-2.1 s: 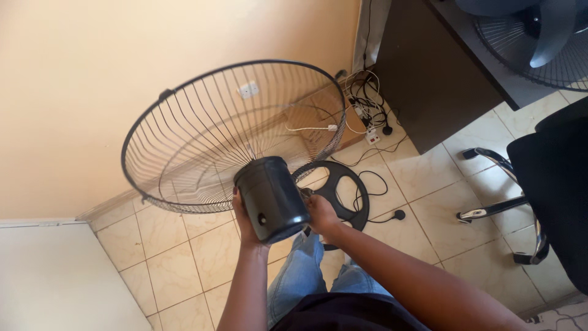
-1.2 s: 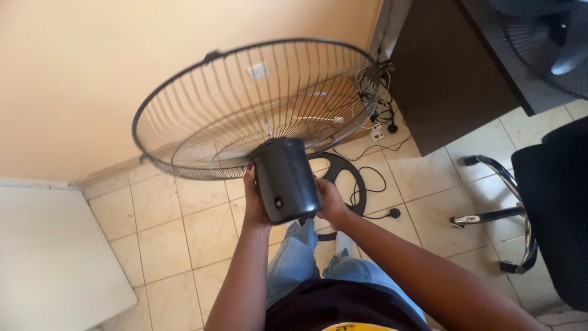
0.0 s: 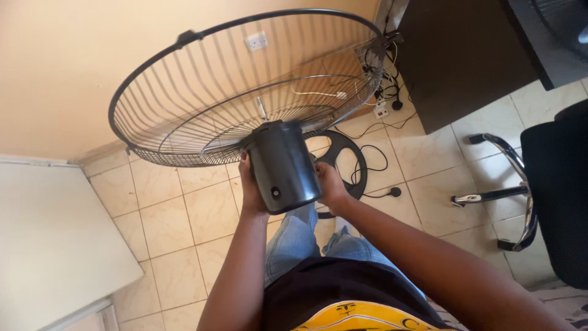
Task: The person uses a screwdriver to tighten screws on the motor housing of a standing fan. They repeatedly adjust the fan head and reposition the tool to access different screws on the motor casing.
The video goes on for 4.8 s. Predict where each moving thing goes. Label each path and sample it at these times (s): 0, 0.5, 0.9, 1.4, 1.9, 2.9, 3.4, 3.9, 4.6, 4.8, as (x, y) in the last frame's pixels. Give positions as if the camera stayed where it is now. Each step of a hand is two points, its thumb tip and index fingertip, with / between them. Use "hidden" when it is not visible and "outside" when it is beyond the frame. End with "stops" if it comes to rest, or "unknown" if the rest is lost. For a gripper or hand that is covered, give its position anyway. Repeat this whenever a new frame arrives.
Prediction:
black standing fan with rear wire grille: (281, 166) (267, 159) (275, 163) (276, 162) (283, 169) (276, 166) (289, 178) (277, 172) (287, 179) (285, 178)
metal bolt with black knob: hidden (303, 170) (311, 169) (310, 171) (317, 173) (309, 174) (309, 173) (309, 172) (306, 170) (305, 169)
left hand: (246, 152)/(267, 138) (230, 143)/(267, 133) (237, 151)/(266, 136) (236, 151)/(267, 135) (245, 156)/(272, 143) (237, 155)/(267, 140) (251, 159)/(277, 150) (237, 157)/(268, 143) (247, 161)/(277, 151) (246, 161)/(272, 149)
right hand: (306, 174)/(303, 175) (312, 173)/(310, 177) (314, 176)/(308, 180) (306, 170)/(305, 174) (312, 174)/(312, 176) (306, 174)/(309, 179) (313, 176)/(310, 177) (314, 173)/(318, 178) (310, 168)/(304, 177) (308, 166)/(307, 175)

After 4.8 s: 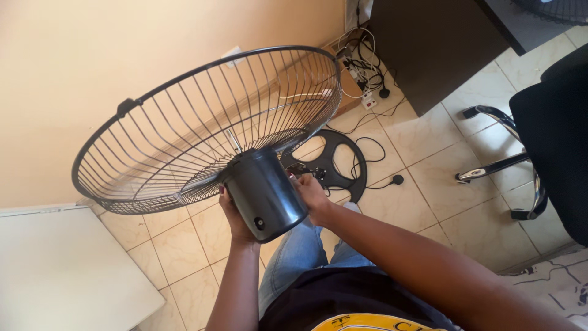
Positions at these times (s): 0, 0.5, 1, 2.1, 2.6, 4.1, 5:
black standing fan with rear wire grille: (265, 194) (250, 191) (248, 192) (250, 192) (244, 190) (253, 188) (258, 191)
left hand: (221, 185)/(248, 167) (209, 184)/(242, 163) (208, 183)/(243, 164) (208, 192)/(234, 168) (204, 189)/(232, 167) (212, 182)/(243, 163) (216, 184)/(247, 165)
right hand: (291, 176)/(291, 185) (284, 177)/(277, 169) (285, 181)/(279, 174) (281, 172)/(272, 168) (296, 164)/(299, 161) (287, 176)/(289, 185) (290, 178)/(285, 187)

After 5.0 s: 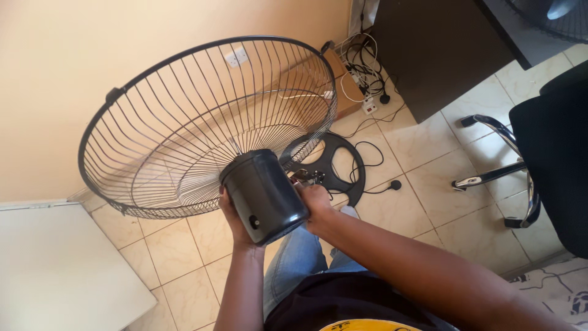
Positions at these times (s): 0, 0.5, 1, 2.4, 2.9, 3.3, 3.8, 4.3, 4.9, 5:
black standing fan with rear wire grille: (264, 196) (273, 201) (276, 204) (254, 190) (246, 182) (246, 185) (244, 182) (245, 182) (246, 184) (251, 186)
left hand: (222, 188)/(253, 169) (229, 190)/(263, 174) (232, 191)/(265, 179) (213, 183)/(244, 163) (204, 177)/(244, 157) (202, 181)/(243, 159) (201, 180)/(240, 159) (201, 180)/(240, 158) (206, 179)/(245, 158) (207, 180)/(246, 159)
right hand: (294, 182)/(289, 192) (298, 186)/(291, 195) (301, 192)/(291, 196) (291, 192)/(299, 192) (292, 192)/(291, 185) (298, 192)/(296, 188) (304, 192)/(305, 195) (301, 191)/(301, 187) (292, 184)/(289, 192) (294, 184)/(294, 193)

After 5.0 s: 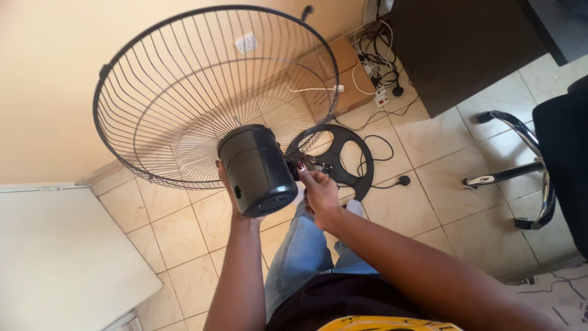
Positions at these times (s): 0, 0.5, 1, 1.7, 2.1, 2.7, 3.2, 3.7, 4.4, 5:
black standing fan with rear wire grille: (257, 170) (260, 167) (261, 169) (254, 168) (248, 167) (243, 163) (257, 165) (254, 171) (247, 162) (243, 160)
metal bolt with black knob: (295, 169) (298, 168) (298, 165) (292, 167) (292, 168) (286, 158) (295, 157) (294, 168) (290, 158) (282, 159)
left hand: (213, 162)/(254, 143) (219, 159)/(258, 142) (218, 161)/(252, 144) (209, 165)/(246, 143) (204, 164)/(244, 143) (229, 158)/(248, 145) (297, 188)/(296, 177) (298, 181)/(294, 169) (289, 171)/(281, 164) (285, 170)/(281, 164)
right hand: (302, 171)/(301, 180) (305, 170)/(306, 176) (302, 165)/(301, 174) (298, 168)/(299, 178) (295, 167)/(303, 156) (287, 161)/(279, 151) (294, 167)/(286, 159) (294, 170)/(287, 166) (292, 157)/(285, 154) (284, 161)/(287, 154)

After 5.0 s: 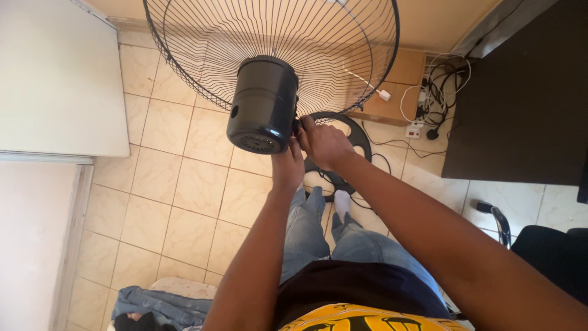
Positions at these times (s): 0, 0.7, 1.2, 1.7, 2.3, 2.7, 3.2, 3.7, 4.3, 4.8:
black standing fan with rear wire grille: (263, 104) (264, 105) (265, 107) (416, 45) stops
metal bolt with black knob: (299, 127) (300, 129) (361, 131) (467, 168) outside outside outside outside outside outside
left hand: (295, 138)/(295, 131) (296, 141)/(294, 134) (296, 140)/(290, 139) (459, 169)/(459, 170) outside outside outside outside outside outside
right hand: (299, 130)/(306, 125) (301, 128)/(307, 125) (356, 130)/(357, 139) (475, 163)/(469, 156) outside outside outside outside outside outside

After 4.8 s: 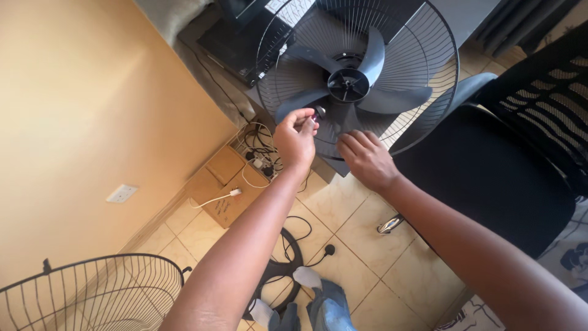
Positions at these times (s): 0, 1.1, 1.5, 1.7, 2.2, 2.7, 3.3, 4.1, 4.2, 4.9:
metal bolt with black knob: (318, 113) (364, 94) (366, 95) (360, 98) (357, 109) (353, 120) (352, 132) stops
small metal nut: hidden (384, 97) (379, 98) (378, 103) (379, 95) (361, 113) (362, 129) stops
left hand: (311, 118)/(313, 111) (360, 90)/(360, 87) (362, 92)/(360, 93) (361, 96)/(359, 89) (356, 107)/(353, 103) (346, 123)/(349, 115) (341, 132)/(346, 127) (341, 140)/(345, 130) (342, 140)/(346, 131) (343, 136)/(345, 129)
right hand: (347, 155)/(340, 144) (388, 97)/(386, 92) (383, 100)/(383, 93) (383, 104)/(381, 99) (381, 94)/(376, 91) (365, 112)/(361, 108) (366, 130)/(361, 125) (364, 138)/(358, 128) (367, 133)/(362, 125) (368, 133)/(362, 126)

